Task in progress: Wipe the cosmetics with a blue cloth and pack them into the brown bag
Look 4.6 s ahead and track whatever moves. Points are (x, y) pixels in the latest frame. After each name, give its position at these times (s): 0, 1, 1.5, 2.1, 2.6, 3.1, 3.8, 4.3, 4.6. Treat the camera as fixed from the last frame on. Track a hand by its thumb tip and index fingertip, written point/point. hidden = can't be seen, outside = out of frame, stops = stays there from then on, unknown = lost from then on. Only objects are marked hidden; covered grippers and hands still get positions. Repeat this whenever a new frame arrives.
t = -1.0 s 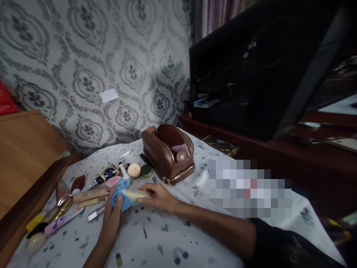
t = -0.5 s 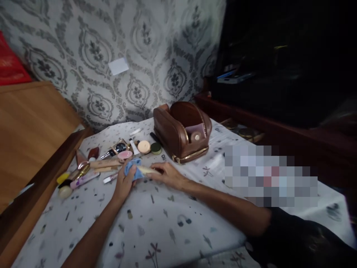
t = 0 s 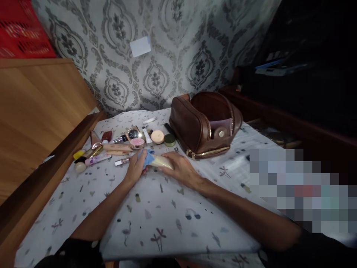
left hand: (146, 148)/(147, 160) (150, 158)/(149, 144) (149, 150)/(152, 150) (148, 151)/(150, 149) (143, 148)/(147, 145) (161, 161)/(159, 152) (155, 170)/(158, 154) (154, 161)/(153, 156) (145, 156)/(142, 157)
right hand: (159, 168)/(159, 157) (163, 156)/(161, 155) (162, 160)/(161, 152) (164, 155)/(164, 156) (161, 157)/(159, 161) (161, 158)/(161, 159) (161, 162)/(160, 151) (160, 165)/(159, 153) (161, 166)/(159, 155)

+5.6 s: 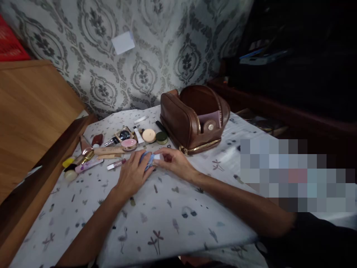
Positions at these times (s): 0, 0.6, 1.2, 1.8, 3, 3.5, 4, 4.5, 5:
blue cloth: (147, 160) (134, 161) (145, 159) (140, 164) (152, 160) stops
cream tube with white cap: (155, 159) (150, 158) (155, 157) (156, 147) (202, 77) hidden hidden hidden (188, 98)
brown leather cosmetic bag: (194, 119) (194, 119) (194, 119) (194, 119) (194, 127) (192, 128) (192, 129) (193, 128) (195, 128)
left hand: (154, 165)/(152, 154) (138, 156)/(137, 152) (150, 166)/(147, 149) (147, 159)/(142, 166) (183, 104)/(177, 110) (177, 113)/(177, 115) (179, 112)/(180, 113) (180, 112)/(179, 112) (182, 111)/(180, 113)
right hand: (154, 161)/(153, 156) (155, 161)/(156, 154) (159, 148)/(165, 156) (159, 150)/(158, 147) (199, 83)/(204, 85) unknown

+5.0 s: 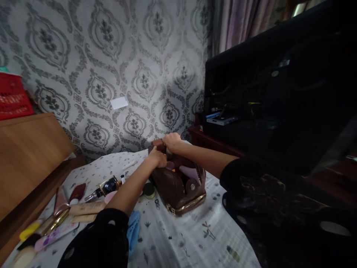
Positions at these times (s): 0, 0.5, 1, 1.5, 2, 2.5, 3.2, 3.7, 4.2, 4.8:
black perfume bottle with silver cap: (106, 188) (106, 188) (106, 188) (106, 188) (106, 188) (106, 188) (106, 188) (106, 188) (106, 188) (86, 189)
left hand: (166, 162)/(164, 162) (165, 163)/(165, 163) (168, 153)/(170, 145) (168, 158)/(174, 144) (168, 155)/(175, 144) (163, 147)/(168, 147) (152, 167)/(157, 163) (132, 205)/(140, 201) (96, 195)/(99, 187) (85, 191)/(84, 195)
right hand: (165, 148)/(165, 143) (172, 143)/(170, 139) (170, 143)/(171, 139) (170, 140)/(171, 139) (173, 146)/(171, 140) (174, 145)/(171, 140) (171, 144)/(169, 142) (155, 179)/(154, 182) (140, 223)/(135, 228) (140, 225)/(136, 224)

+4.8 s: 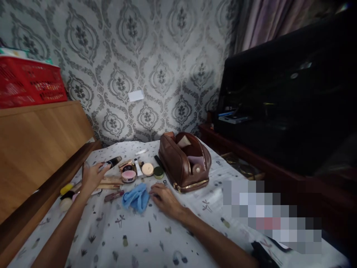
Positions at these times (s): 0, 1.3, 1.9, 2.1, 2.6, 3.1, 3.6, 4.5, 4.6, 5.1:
blue cloth: (136, 198) (142, 197) (139, 196) (133, 204) (137, 200) (133, 197) (131, 197) (145, 200) (148, 201) (138, 200)
black perfume bottle with silver cap: (111, 163) (154, 187) (150, 204) (150, 211) (151, 202) (147, 197) (145, 197) (149, 189) (152, 194) (146, 203)
left hand: (111, 165)/(108, 169) (145, 201)/(146, 188) (142, 201)/(144, 193) (139, 204)/(145, 193) (143, 193)/(145, 191) (137, 190)/(142, 187) (135, 189)/(141, 186) (149, 202)/(148, 198) (151, 204)/(149, 202) (139, 192)/(141, 186)
right hand: (152, 197)/(148, 195) (151, 196)/(149, 186) (146, 208)/(144, 206) (148, 207)/(145, 212) (144, 209)/(142, 196) (145, 203)/(148, 201) (144, 206)/(145, 196) (153, 188)/(152, 184) (153, 189)/(152, 183) (154, 188)/(155, 188)

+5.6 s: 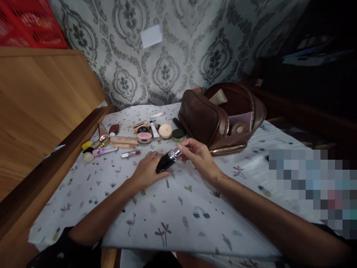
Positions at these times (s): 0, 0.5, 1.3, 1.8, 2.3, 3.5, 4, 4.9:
blue cloth: (153, 170) (150, 182) (175, 156) (157, 171) (176, 159) (169, 159) (156, 167) (181, 168)
black perfume bottle with silver cap: (167, 160) (166, 161) (183, 156) (170, 161) (184, 153) (175, 155) (168, 156) (204, 141)
left hand: (173, 172)/(167, 160) (166, 170)/(161, 167) (188, 167)/(180, 142) (163, 171)/(158, 166) (176, 153)/(173, 147) (168, 151)/(166, 149) (156, 161)/(154, 161) (190, 159)/(179, 163)
right hand: (177, 144)/(181, 148) (178, 148)/(174, 146) (176, 149)/(180, 153) (176, 150)/(174, 147) (174, 148)/(178, 153) (174, 152)/(177, 153) (178, 143)/(182, 153) (211, 129)/(210, 133)

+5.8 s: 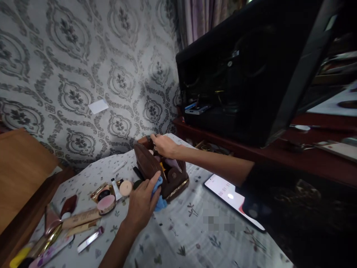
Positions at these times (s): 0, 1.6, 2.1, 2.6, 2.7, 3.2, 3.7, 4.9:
blue cloth: (159, 195) (149, 157) (153, 154) (154, 156) (154, 156) (155, 156) (155, 155) (138, 184)
left hand: (158, 188)/(160, 172) (146, 152)/(149, 148) (149, 150)/(154, 143) (150, 152)/(156, 149) (151, 152)/(155, 150) (150, 153)/(157, 151) (150, 152)/(156, 150) (136, 174)/(138, 167)
right hand: (157, 146)/(153, 141) (153, 147)/(152, 143) (158, 141)/(153, 135) (156, 138)/(152, 135) (156, 139)/(152, 135) (162, 139)/(155, 136) (162, 142)/(158, 135) (160, 141)/(157, 142)

